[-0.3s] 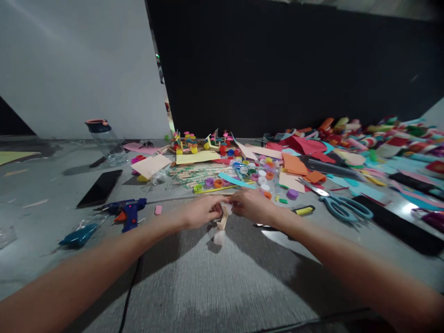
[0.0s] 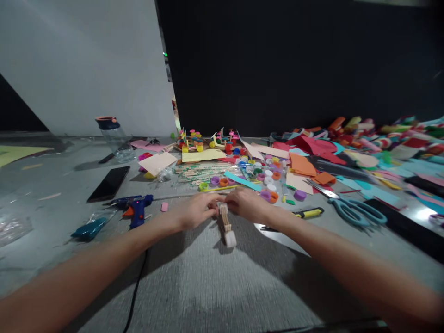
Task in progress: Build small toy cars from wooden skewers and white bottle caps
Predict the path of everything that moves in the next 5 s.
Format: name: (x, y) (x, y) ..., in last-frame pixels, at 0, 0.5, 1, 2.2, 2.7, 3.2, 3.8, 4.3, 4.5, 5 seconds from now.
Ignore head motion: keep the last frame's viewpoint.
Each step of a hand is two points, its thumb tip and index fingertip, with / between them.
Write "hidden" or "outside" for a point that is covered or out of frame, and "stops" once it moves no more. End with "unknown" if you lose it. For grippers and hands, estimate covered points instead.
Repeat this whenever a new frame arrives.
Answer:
long light blue paper strip: (242, 181) (242, 181) (242, 181) (235, 182) (264, 165) (287, 164) stops
orange paper sheet: (302, 165) (302, 165) (302, 165) (302, 165) (302, 165) (302, 165) (297, 157) (298, 158) (299, 158) (326, 137)
left hand: (218, 211)/(229, 202) (222, 214)/(237, 206) (220, 220)/(229, 214) (223, 175)/(222, 164) (214, 166)/(217, 167) (212, 169)/(208, 181) (213, 172)/(209, 179) (217, 171)/(212, 178) (217, 170)/(212, 179) (213, 168)/(210, 166)
right hand: (226, 207)/(225, 202) (239, 233)/(245, 231) (238, 247)/(248, 245) (242, 185)/(249, 196) (265, 168)/(270, 178) (302, 161)/(306, 157) (300, 171)/(300, 164) (302, 170)/(302, 163) (301, 169)/(303, 163) (324, 135)/(327, 130)

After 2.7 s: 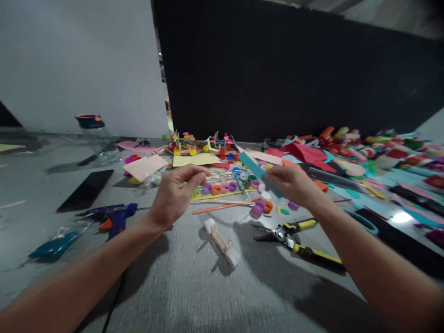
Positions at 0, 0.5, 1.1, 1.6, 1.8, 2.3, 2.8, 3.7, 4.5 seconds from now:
long light blue paper strip: (260, 174) (283, 173) stops
orange paper sheet: (291, 165) (291, 165) (294, 165) (296, 165) (297, 165) (327, 146) (277, 202) (269, 261) (252, 315)
left hand: (207, 175)/(210, 176) (205, 177)/(200, 191) (207, 180)/(202, 187) (210, 179)/(205, 187) (210, 179)/(204, 188) (207, 177)/(203, 174) (242, 210)/(245, 196) (240, 201)/(242, 189) outside
right hand: (261, 177)/(266, 187) (297, 170)/(300, 165) (294, 179)/(295, 172) (296, 178)/(297, 171) (296, 177)/(297, 171) (319, 144)/(322, 140) (279, 146)/(276, 156) (293, 257)/(282, 257) outside

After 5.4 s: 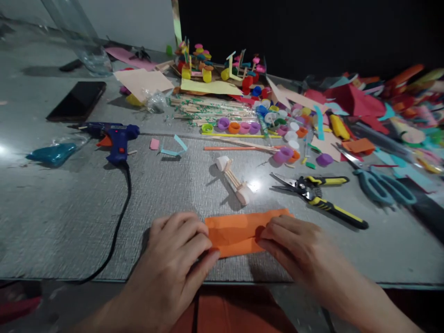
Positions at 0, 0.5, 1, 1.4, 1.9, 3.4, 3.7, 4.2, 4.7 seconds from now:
orange paper sheet: (246, 233) (247, 228) (245, 223) (244, 220) (243, 220) (243, 222) (244, 223) (245, 215) (250, 195)
left hand: (212, 248)/(213, 258) (209, 251)/(219, 254) (209, 235)/(208, 249) (214, 230)/(212, 240) (208, 237)/(209, 250) (216, 233)/(213, 252) (216, 234)/(210, 248) (218, 222)/(220, 226) (219, 217)/(226, 215)
right hand: (261, 239)/(262, 248) (263, 257)/(250, 253) (259, 240)/(259, 252) (257, 233)/(260, 248) (255, 235)/(260, 249) (252, 237)/(258, 254) (257, 237)/(260, 254) (255, 225)/(261, 239) (254, 202)/(264, 213)

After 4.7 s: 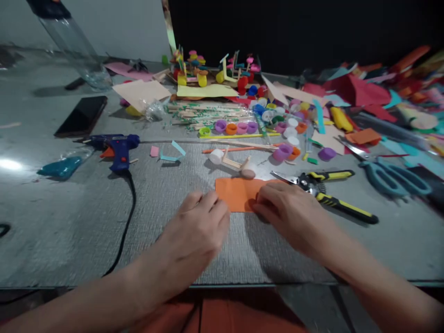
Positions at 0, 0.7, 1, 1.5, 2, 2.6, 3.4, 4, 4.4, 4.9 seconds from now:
orange paper sheet: (250, 195) (247, 192) (246, 191) (247, 191) (249, 191) (253, 191) (253, 191) (253, 191) (249, 191) (259, 197)
left hand: (220, 220)/(227, 217) (268, 275)/(248, 222) (265, 271)/(243, 221) (248, 260)/(232, 221) (240, 255)/(231, 220) (239, 259)/(232, 221) (242, 254)/(234, 219) (232, 253)/(233, 219) unknown
right hand: (255, 202)/(265, 213) (255, 199)/(259, 209) (255, 199)/(260, 210) (266, 204)/(250, 196) (268, 223)/(250, 208) (281, 224)/(266, 204) (260, 225)/(256, 205) (297, 213)/(287, 203) (277, 206)/(282, 208) (276, 216)/(275, 220)

